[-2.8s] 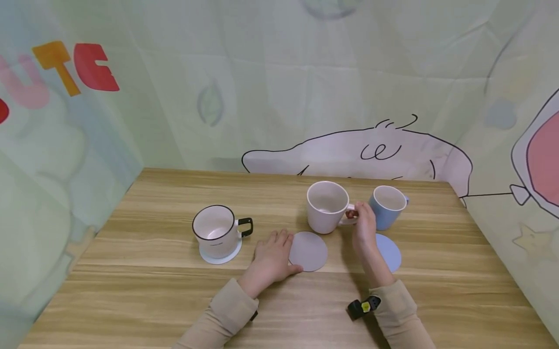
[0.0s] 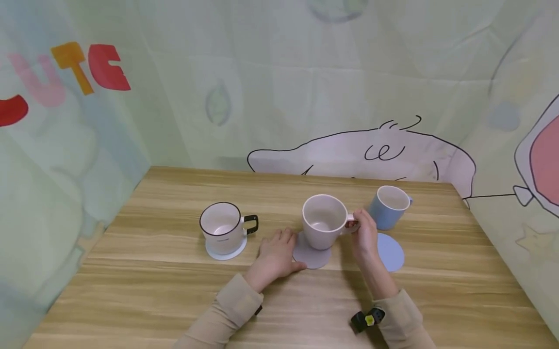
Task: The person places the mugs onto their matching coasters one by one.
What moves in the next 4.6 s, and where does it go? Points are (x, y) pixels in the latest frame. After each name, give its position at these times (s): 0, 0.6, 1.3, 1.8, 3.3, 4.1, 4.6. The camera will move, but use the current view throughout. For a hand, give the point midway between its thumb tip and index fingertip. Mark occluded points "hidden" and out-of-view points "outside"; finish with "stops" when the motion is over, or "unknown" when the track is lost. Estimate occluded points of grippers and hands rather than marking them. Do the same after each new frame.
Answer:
large white mug: (324, 222) (318, 231) (315, 237) (311, 239) (311, 240) (308, 233) (308, 233)
left hand: (291, 247) (290, 248) (287, 248) (287, 249) (287, 245) (288, 239) (289, 235)
right hand: (343, 216) (340, 222) (337, 225) (336, 226) (334, 224) (348, 218) (352, 222)

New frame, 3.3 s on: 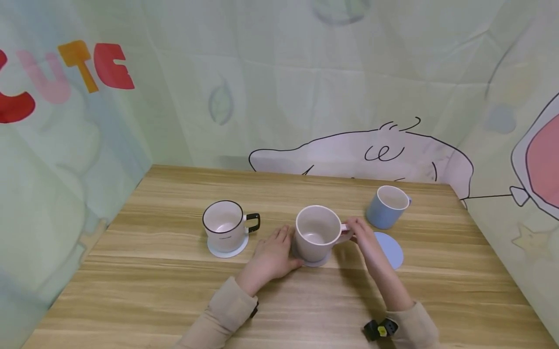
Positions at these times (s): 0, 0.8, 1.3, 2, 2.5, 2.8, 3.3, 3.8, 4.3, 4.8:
left hand: (288, 243) (290, 237) (291, 233) (294, 230) (302, 227) (311, 225) (323, 227) (334, 230) (344, 231) (351, 230)
right hand: (334, 222) (349, 217) (353, 220) (362, 220) (367, 221) (369, 222) (375, 220) (379, 221) (384, 222) (390, 223)

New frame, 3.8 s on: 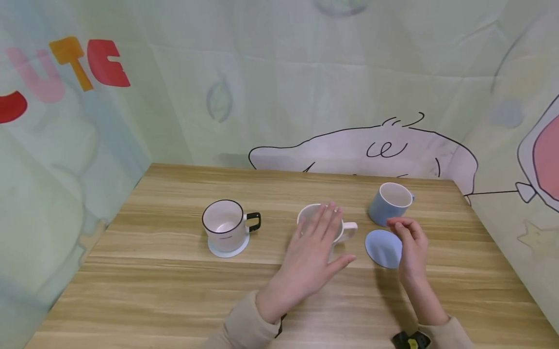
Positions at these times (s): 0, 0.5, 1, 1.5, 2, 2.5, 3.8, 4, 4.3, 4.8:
left hand: (337, 230) (346, 231) (354, 229) (361, 231) unknown
right hand: (382, 220) (388, 220) (393, 221) (398, 220) (401, 218) (405, 214) (405, 201) (403, 200) (403, 198) (406, 194)

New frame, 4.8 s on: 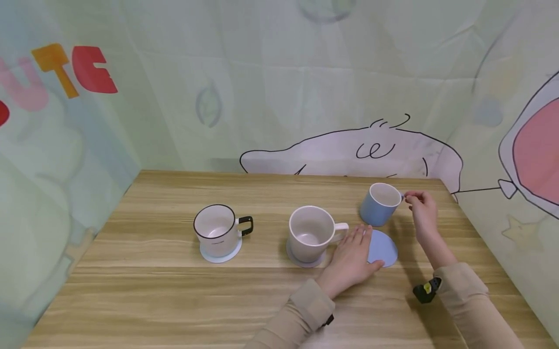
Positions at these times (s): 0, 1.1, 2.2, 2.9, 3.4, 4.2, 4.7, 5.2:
right hand: (395, 193) (391, 190) (382, 189) (380, 189) (378, 190) (383, 191) (385, 192) unknown

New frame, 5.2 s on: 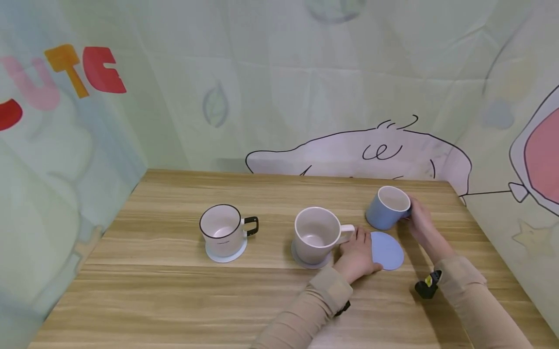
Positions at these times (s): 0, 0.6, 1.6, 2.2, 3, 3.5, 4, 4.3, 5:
blue mug: (388, 208) (390, 209) (391, 215) (391, 219) (396, 229) (398, 235) (396, 237) stops

